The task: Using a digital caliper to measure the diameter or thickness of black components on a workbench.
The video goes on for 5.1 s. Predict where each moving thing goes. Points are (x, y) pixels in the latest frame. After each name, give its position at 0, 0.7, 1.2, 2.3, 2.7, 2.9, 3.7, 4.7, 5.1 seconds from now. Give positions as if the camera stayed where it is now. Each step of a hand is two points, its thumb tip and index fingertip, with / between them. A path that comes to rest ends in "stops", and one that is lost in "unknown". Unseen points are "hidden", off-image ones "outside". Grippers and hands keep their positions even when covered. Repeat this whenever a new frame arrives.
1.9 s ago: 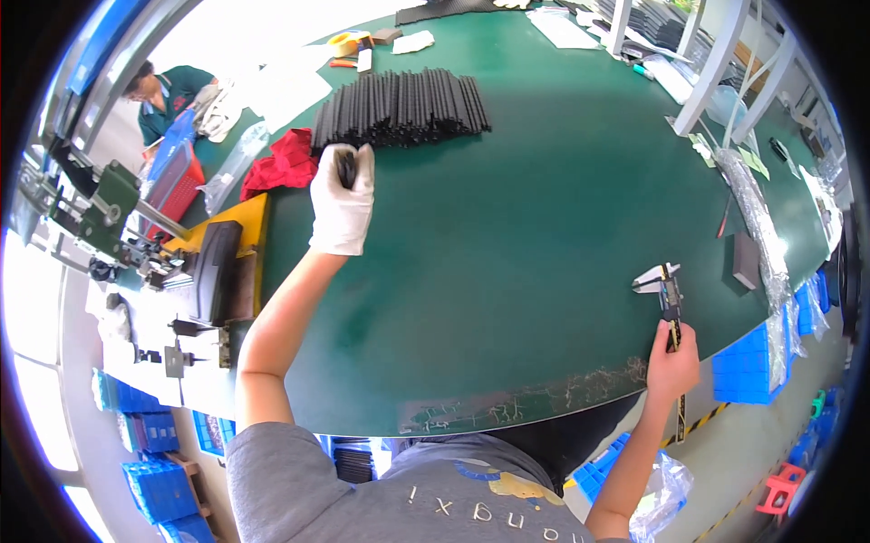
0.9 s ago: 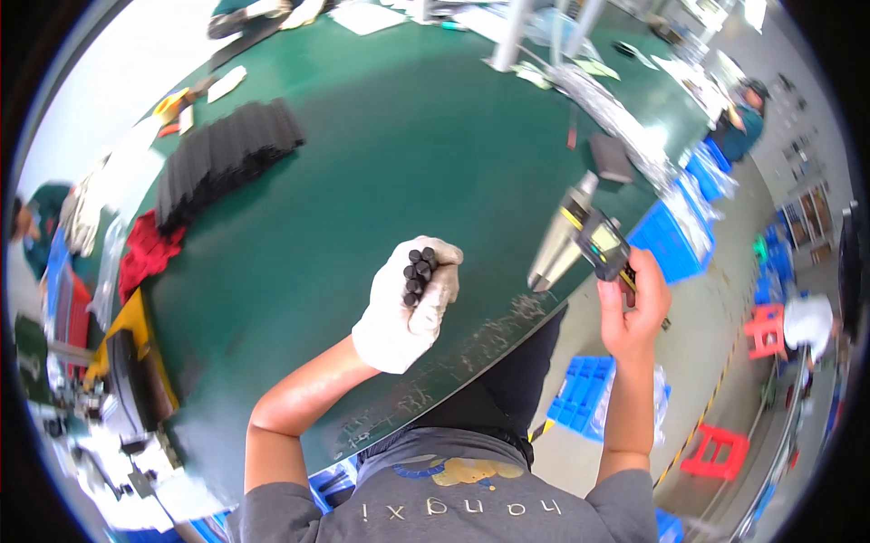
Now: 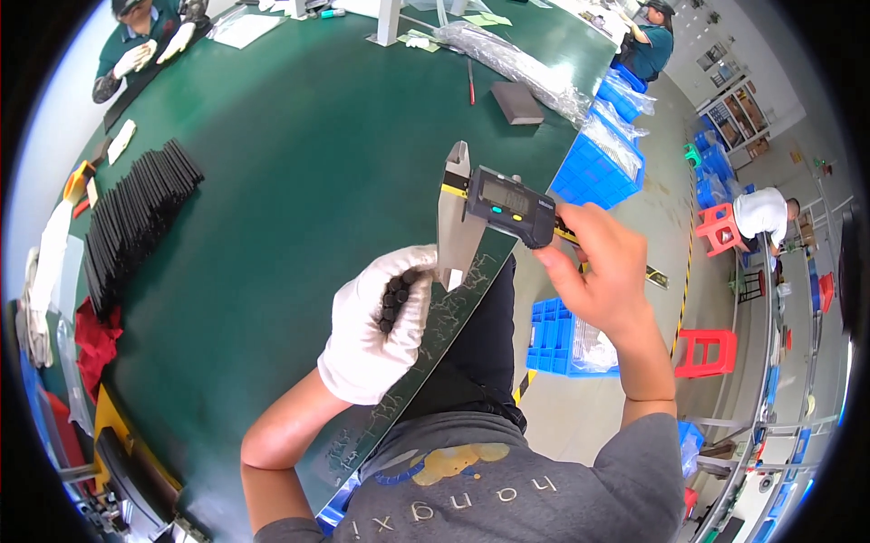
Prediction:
digital caliper: (514, 208) (493, 208) (492, 212) (489, 213) (485, 216) (481, 215) (487, 218) (490, 230) (473, 240)
bundle of black rods: (396, 300) (406, 306) (403, 304) (410, 309) (411, 310) (406, 310) (410, 308) (415, 302) (403, 310)
left hand: (419, 280)/(430, 260) (437, 288)/(456, 265) (433, 292)/(447, 267) (442, 296)/(456, 273) stops
right hand: (529, 254)/(553, 218) (517, 244)/(540, 213) (518, 248)/(540, 215) (512, 255)/(536, 221) (506, 252)/(539, 223) (510, 251)/(535, 218) (515, 259)/(547, 224) (518, 268)/(539, 229) (501, 278)/(534, 241)

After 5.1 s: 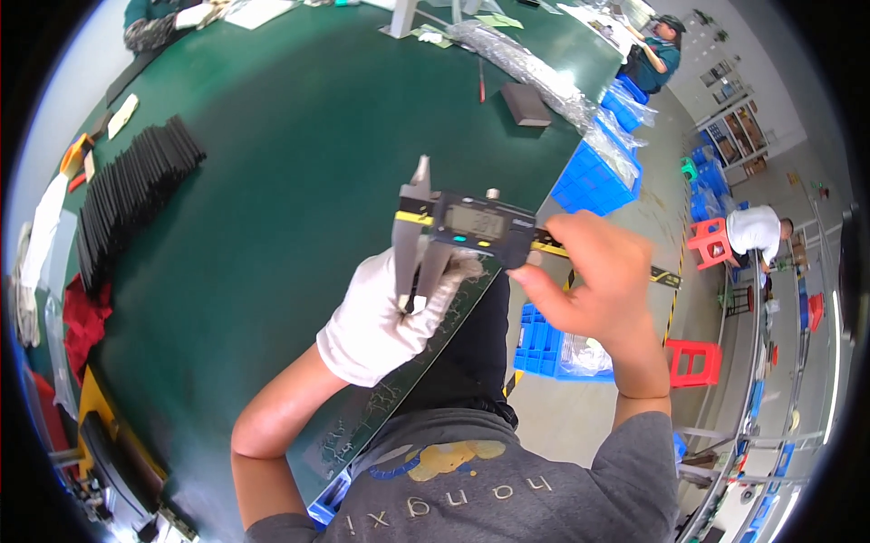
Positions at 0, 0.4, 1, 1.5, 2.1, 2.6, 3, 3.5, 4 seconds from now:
digital caliper: (487, 229) (462, 229) (487, 227) (431, 207) (502, 204) (540, 229) (534, 220) (525, 225) (517, 229)
bundle of black rods: (412, 296) (382, 266) hidden hidden (395, 244) (418, 297) (418, 300) (423, 307) (416, 309)
left hand: (452, 278)/(467, 263) (405, 251)/(399, 221) (372, 144)/(370, 146) (374, 247)/(400, 266) (421, 244)/(420, 227) (443, 287)/(455, 275) (446, 290)/(457, 268) (450, 293)/(464, 277) (452, 295)/(463, 277)
right hand: (512, 269)/(546, 235) (474, 262)/(493, 228) (459, 252)/(487, 229) (434, 246)/(442, 236) (506, 259)/(517, 227) (554, 265)/(596, 246) (543, 269)/(574, 229) (541, 268)/(563, 238) (536, 271)/(563, 246)

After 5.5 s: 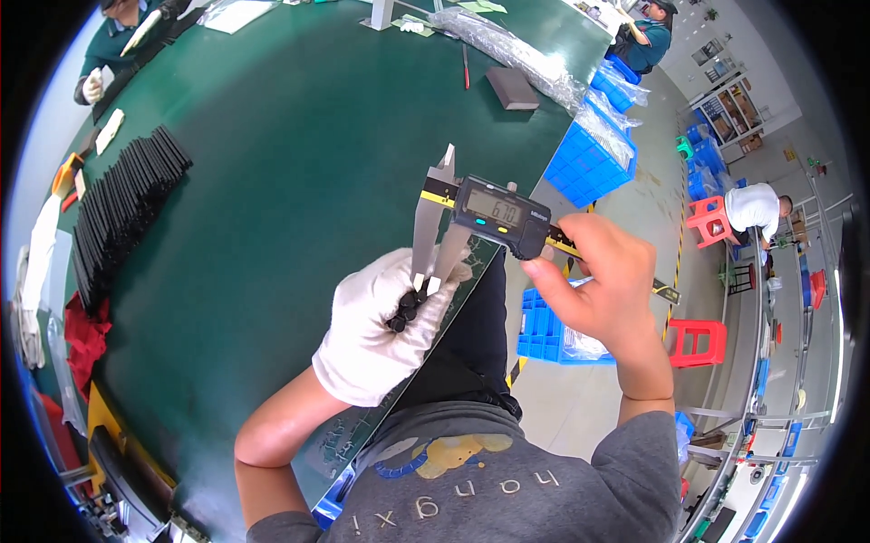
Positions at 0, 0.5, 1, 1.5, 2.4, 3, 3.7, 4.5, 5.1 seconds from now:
digital caliper: (504, 217) (517, 217) (507, 212) (513, 215) (481, 232) (482, 228) (493, 221) (481, 226) (484, 232)
bundle of black rods: (409, 308) (413, 308) (416, 308) (410, 298) (391, 293) (400, 284) (405, 286) (395, 294) (406, 288)
left hand: (445, 285)/(454, 262) (449, 288)/(460, 261) (453, 286)/(464, 257) (438, 280)/(449, 253) (415, 266)/(418, 242) (419, 273)/(422, 248) (427, 268)/(431, 244) (422, 267)/(426, 247) (429, 269)/(429, 244)
right hand: (524, 263)/(557, 235) (531, 264)/(560, 225) (530, 255)/(566, 219) (531, 262)/(556, 230) (500, 283)/(531, 251) (501, 278)/(538, 250) (511, 276)/(540, 244) (507, 273)/(543, 252) (509, 280)/(540, 251)

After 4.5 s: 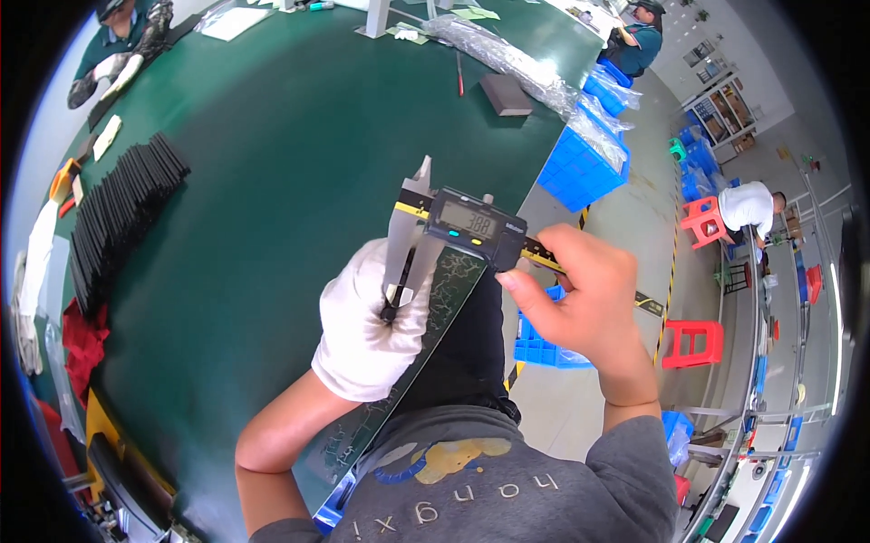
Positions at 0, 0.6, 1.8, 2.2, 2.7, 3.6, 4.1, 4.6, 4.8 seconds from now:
digital caliper: (478, 229) (482, 235) (481, 236) (529, 250) (490, 232) (510, 205) (500, 212) stops
bundle of black rods: (394, 297) (405, 290) (373, 267) (420, 279) (430, 280) (405, 294) (404, 299) stops
left hand: (421, 270)/(424, 250) (428, 272)/(428, 247) (295, 222)/(311, 213) (350, 261)/(371, 247) (434, 299)/(429, 251) (441, 270)/(429, 248) (438, 280)/(433, 253) stops
right hand: (504, 275)/(539, 254) (507, 282)/(537, 252) (446, 300)/(460, 255) (465, 256)/(471, 237) (447, 260)/(449, 241) (525, 249)/(533, 207) (513, 253)/(540, 229) (518, 254)/(536, 218) (516, 250)/(540, 222)

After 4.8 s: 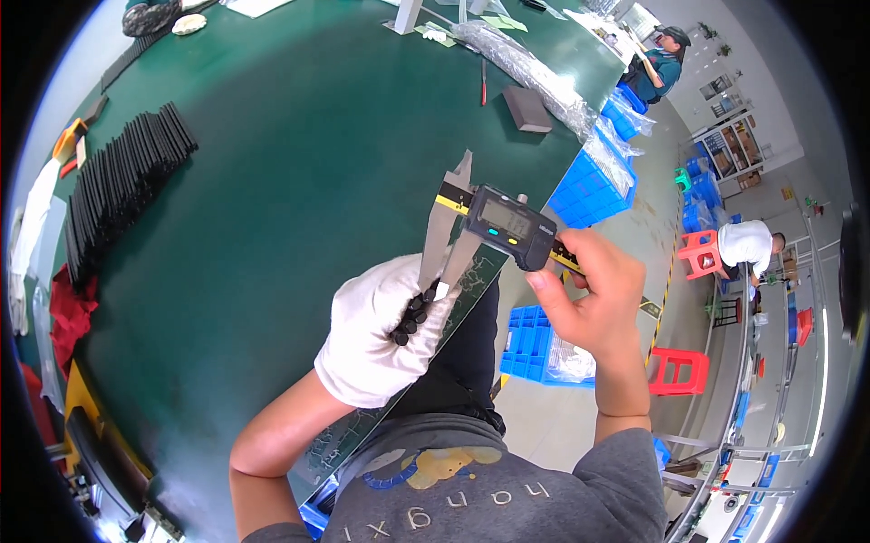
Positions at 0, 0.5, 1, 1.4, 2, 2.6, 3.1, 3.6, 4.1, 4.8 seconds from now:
digital caliper: (513, 227) (504, 228) (511, 221) (494, 221) (500, 230) (498, 231) (514, 217) (498, 220) (482, 228) (485, 233)
bundle of black rods: (415, 314) (409, 313) (408, 302) (397, 299) (404, 291) (405, 290) (416, 289) (423, 302) (422, 307) (430, 293)
left hand: (444, 293)/(453, 264) (441, 290)/(449, 262) (438, 280)/(443, 249) (431, 275)/(434, 249) (422, 272)/(428, 239) (429, 281)/(439, 249) (440, 292)/(464, 267) (456, 322)/(475, 297) (452, 322)/(470, 304) (454, 304)/(470, 285)
right hand: (528, 272)/(555, 247) (527, 269)/(553, 235) (523, 268)/(559, 243) (515, 268)/(550, 244) (513, 281)/(545, 256) (514, 280)/(538, 252) (530, 268)/(554, 237) (520, 263)/(548, 232) (510, 272)/(540, 236) (509, 276)/(545, 253)

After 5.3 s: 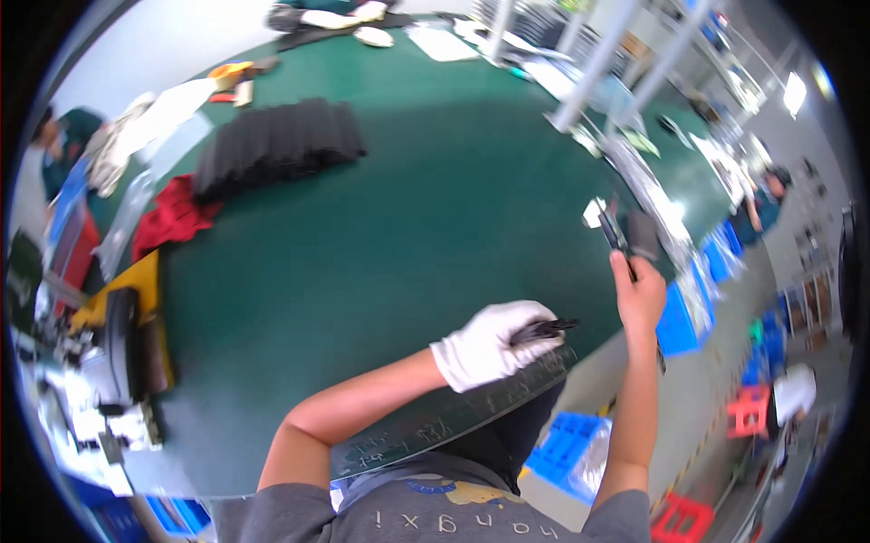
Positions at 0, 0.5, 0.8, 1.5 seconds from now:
digital caliper: (613, 236) (571, 201) (580, 214) (579, 220)
bundle of black rods: (538, 331) (273, 243) (195, 180) (204, 177)
left hand: (549, 341)/(549, 326) (292, 166)/(281, 182) (196, 146)/(193, 159) (190, 152)/(174, 162)
right hand: (610, 253)/(621, 276) (577, 226)/(583, 222) (586, 235)/(591, 233) (583, 236)/(588, 233)

